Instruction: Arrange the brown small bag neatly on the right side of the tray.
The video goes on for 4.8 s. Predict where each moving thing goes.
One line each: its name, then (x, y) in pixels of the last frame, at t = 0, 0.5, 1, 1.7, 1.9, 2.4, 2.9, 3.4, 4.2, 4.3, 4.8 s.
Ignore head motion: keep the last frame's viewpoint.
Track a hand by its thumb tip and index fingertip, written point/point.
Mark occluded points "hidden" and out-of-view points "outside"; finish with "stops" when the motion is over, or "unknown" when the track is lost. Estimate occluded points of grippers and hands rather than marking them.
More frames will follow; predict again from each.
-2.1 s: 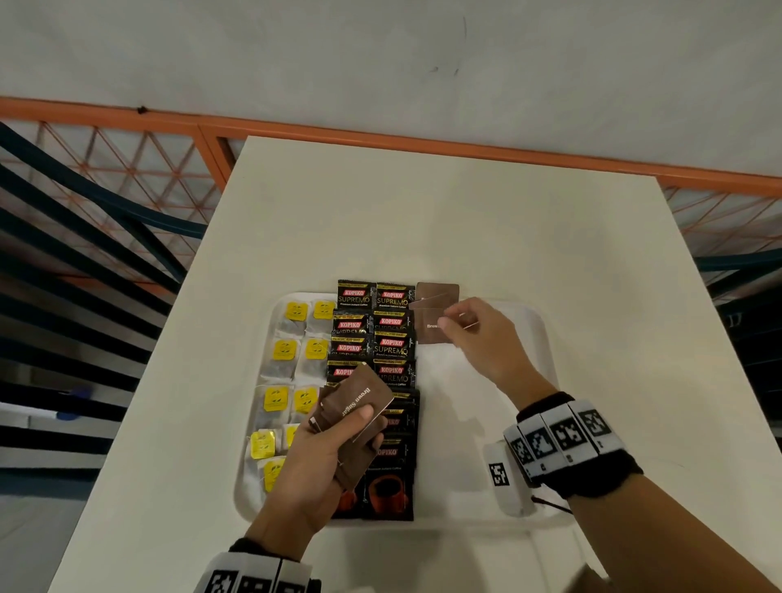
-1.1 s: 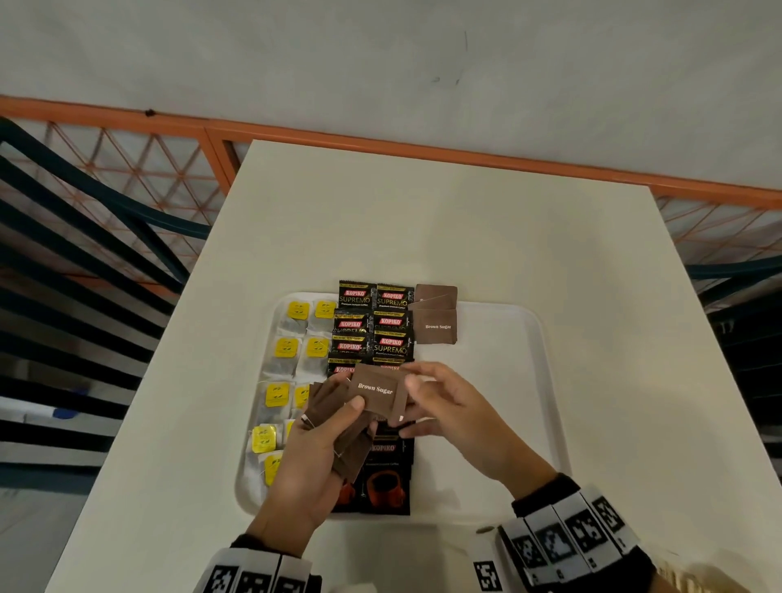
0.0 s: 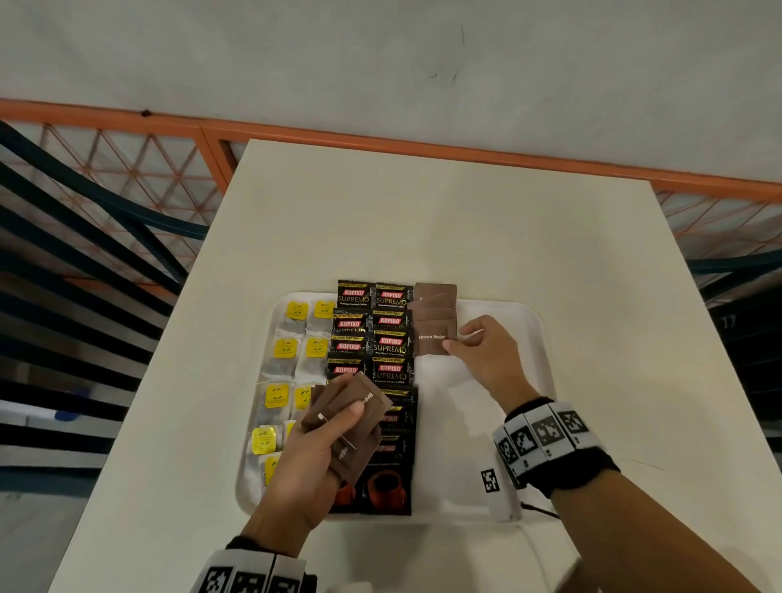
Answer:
small stack of brown sugar packets: (351, 423) (346, 429) (338, 427) (340, 428) (341, 424) (349, 416) (335, 409) (349, 418) (333, 432) (340, 434) (355, 436)
brown sugar packet: (364, 400) (367, 402) (388, 413) (447, 350) (438, 352) (434, 351) (434, 350) (434, 350) (434, 350) (434, 350) hidden
brown sugar packet: hidden hidden hidden (352, 436) (357, 431) (365, 421) (384, 405) (405, 433) (448, 368) (443, 366) (434, 363)
left hand: (363, 409)/(360, 377) (376, 404)/(367, 378) (368, 415)/(359, 377) (349, 420)/(348, 375) (351, 414)/(348, 371) (359, 407)/(352, 370) (365, 407)/(359, 372) (381, 428)/(367, 377) (339, 423)/(349, 400) (345, 430)/(352, 404) (367, 435)/(362, 405)
right hand: (447, 340)/(461, 333) (383, 405)/(384, 399) (412, 390)/(396, 378) (462, 354)/(455, 349) (449, 354)/(449, 349) (446, 345)/(458, 339) (389, 405)/(390, 402) (406, 414)/(392, 405) (461, 374)/(460, 372) (454, 369)/(458, 366) (447, 361)/(464, 353)

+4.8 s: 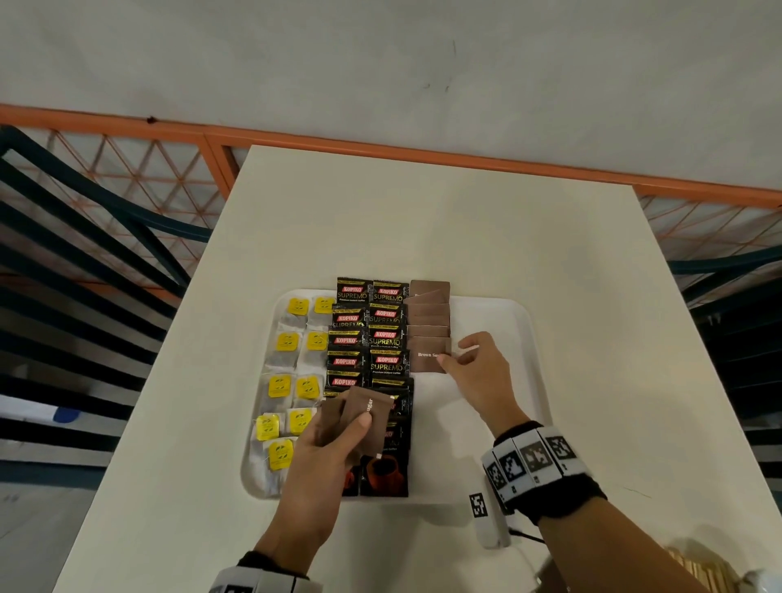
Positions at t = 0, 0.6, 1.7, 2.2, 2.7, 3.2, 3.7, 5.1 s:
small stack of brown sugar packets: (354, 421) (343, 419) (359, 437) hidden hidden hidden hidden hidden
brown sugar packet: (368, 417) (391, 404) (429, 364) (429, 368) (429, 368) hidden hidden hidden
brown sugar packet: hidden hidden (361, 434) (371, 428) (413, 400) (427, 382) (436, 388) (436, 388)
left hand: (366, 419)/(362, 392) (374, 418)/(370, 386) (362, 435)/(366, 422) (352, 427)/(366, 415) (358, 474)/(367, 461) (172, 586)/(185, 580) outside outside
right hand: (441, 353)/(457, 346) (386, 419)/(384, 402) (435, 363)/(448, 357) (384, 424)/(383, 417) (431, 399)/(427, 392) (448, 375)/(456, 369) (569, 544)/(564, 526) outside

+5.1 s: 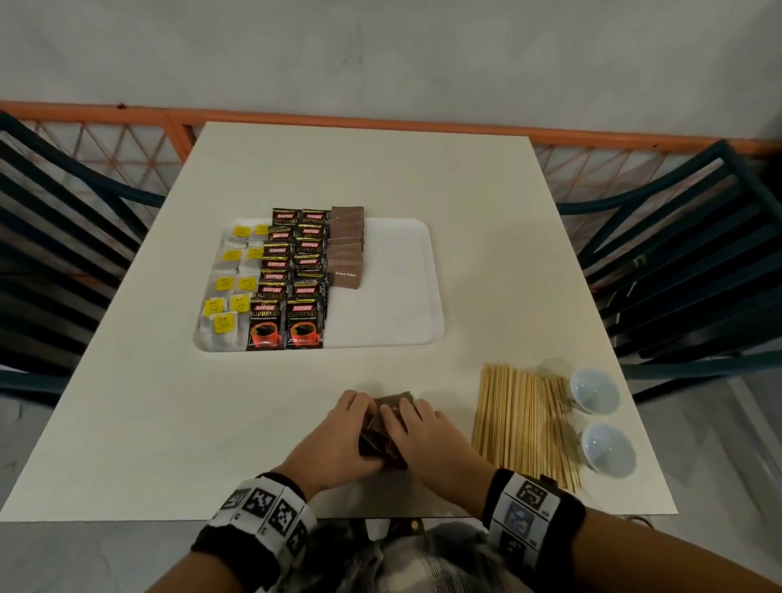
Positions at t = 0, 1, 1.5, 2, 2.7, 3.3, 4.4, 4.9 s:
large bunch of brown sugar packets: (386, 428) (403, 381) (394, 356) (398, 357) (409, 364) (362, 358) (263, 311) (241, 305)
brown sugar packet: hidden hidden hidden hidden hidden hidden (271, 303) (333, 279)
left hand: (389, 453)/(384, 413) (379, 372)/(377, 369) (363, 351)/(369, 345) (380, 346)/(385, 337) (385, 318)/(406, 304) (360, 309)/(393, 309) (251, 271)/(272, 266) (226, 268)/(245, 264)
right hand: (404, 451)/(391, 406) (411, 381)/(407, 365) (452, 346)/(443, 336) (428, 320)/(406, 322) (390, 350)/(384, 333) (338, 383)/(355, 295) (270, 308)/(268, 304) (345, 284)/(342, 276)

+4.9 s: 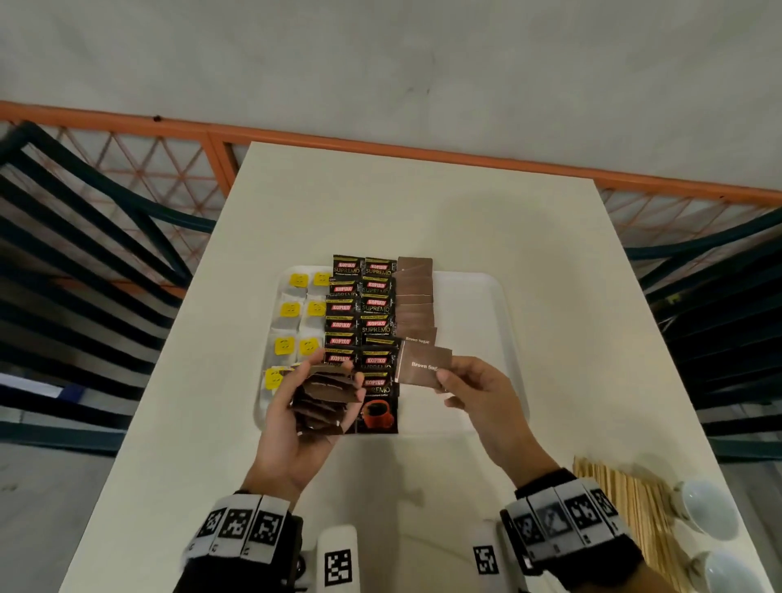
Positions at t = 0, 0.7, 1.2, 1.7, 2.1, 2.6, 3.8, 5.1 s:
large bunch of brown sugar packets: (324, 399) (308, 414) (321, 412) (332, 423) (325, 418) (323, 418) (336, 431) (334, 422)
brown sugar packet: (424, 366) (419, 350) (418, 345) (416, 340) (416, 340) (416, 340) hidden hidden
brown sugar packet: hidden (309, 382) (323, 382) (338, 388) (409, 362) (432, 360) (421, 357) hidden
brown sugar packet: hidden hidden hidden hidden (334, 392) (331, 393) (359, 396) (420, 371)
brown sugar packet: hidden (315, 419) (326, 421) (338, 427) (330, 425) (328, 423) (346, 436) (342, 419)
left hand: (313, 360)/(329, 349) (283, 400)/(306, 378) (304, 385)/(324, 362) (323, 407)/(346, 364) (318, 403)/(340, 363) (315, 404)/(338, 364) (345, 418)/(355, 377) (340, 411)/(354, 365)
right hand: (439, 375)/(437, 365) (430, 352)/(437, 347) (390, 352)/(391, 343) (371, 376)/(350, 373) (411, 366)/(410, 359) (446, 351)/(435, 342) (371, 396)/(364, 390) (429, 370)/(442, 364)

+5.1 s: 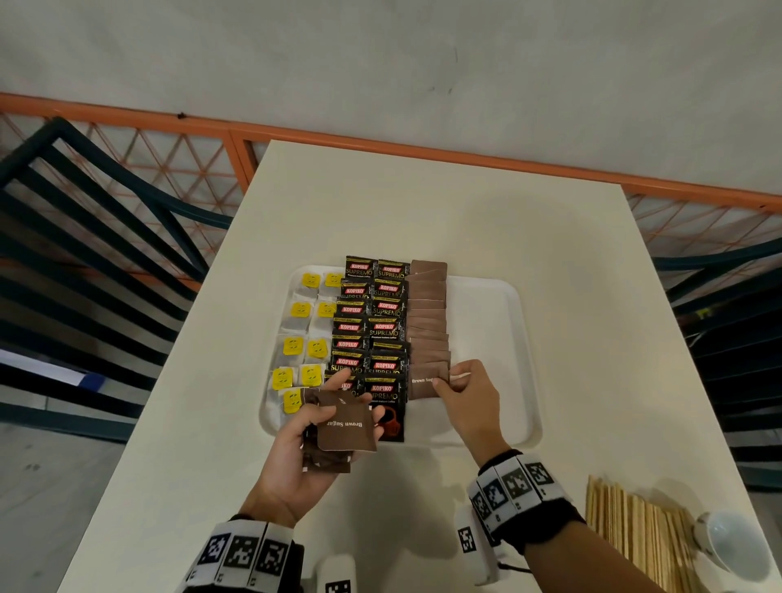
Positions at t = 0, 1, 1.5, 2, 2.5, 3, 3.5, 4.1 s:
brown sugar packet: (346, 427) (375, 418) (432, 393) (430, 393) hidden hidden hidden hidden
brown sugar packet: hidden hidden (342, 408) (352, 407) (356, 408) (382, 440) (430, 397) hidden
left hand: (343, 420)/(361, 370) (347, 400)/(347, 376) (343, 410)/(343, 377) (348, 413)/(350, 371) (360, 424)/(354, 373) (370, 437)/(373, 388) (344, 436)/(356, 386) (360, 434)/(370, 403)
right hand: (439, 378)/(453, 373) (380, 422)/(384, 411) (451, 390)/(446, 391) (438, 391)/(453, 369) (374, 406)/(375, 396) (381, 429)/(371, 400) (442, 403)/(441, 402) (397, 395)/(399, 399)

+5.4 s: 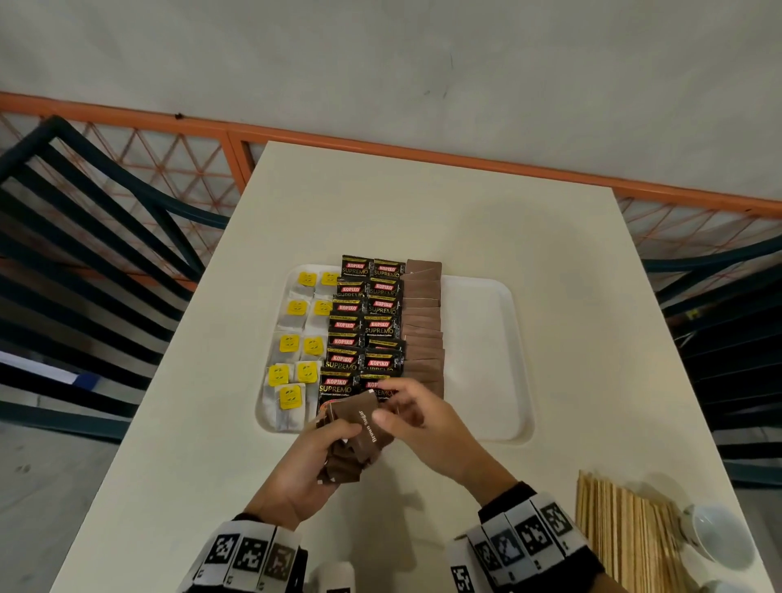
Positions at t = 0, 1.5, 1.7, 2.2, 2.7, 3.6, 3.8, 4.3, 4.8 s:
brown sugar packet: (363, 423) (372, 419) (394, 408) (416, 419) (416, 421) (418, 424) (416, 420) (419, 417) hidden
brown sugar packet: hidden hidden (345, 439) (347, 425) (373, 419) (414, 392) (414, 389) (420, 387) (424, 382)
brown sugar packet: hidden hidden hidden hidden hidden (363, 427) (359, 426) (358, 427) (374, 413)
left hand: (365, 429)/(378, 408) (374, 430)/(384, 406) (355, 415)/(369, 402) (348, 422)/(362, 395) (371, 425)/(375, 405) (365, 423)/(370, 400) (363, 420)/(368, 398) (358, 420)/(366, 399) (374, 428)/(373, 393)
right hand: (376, 411)/(376, 386) (386, 413)/(378, 398) (405, 406)/(402, 398) (422, 417)/(424, 395) (387, 412)/(385, 410) (430, 381)/(443, 371) (395, 431)/(404, 391) (401, 427)/(414, 394) (396, 409)/(398, 397)

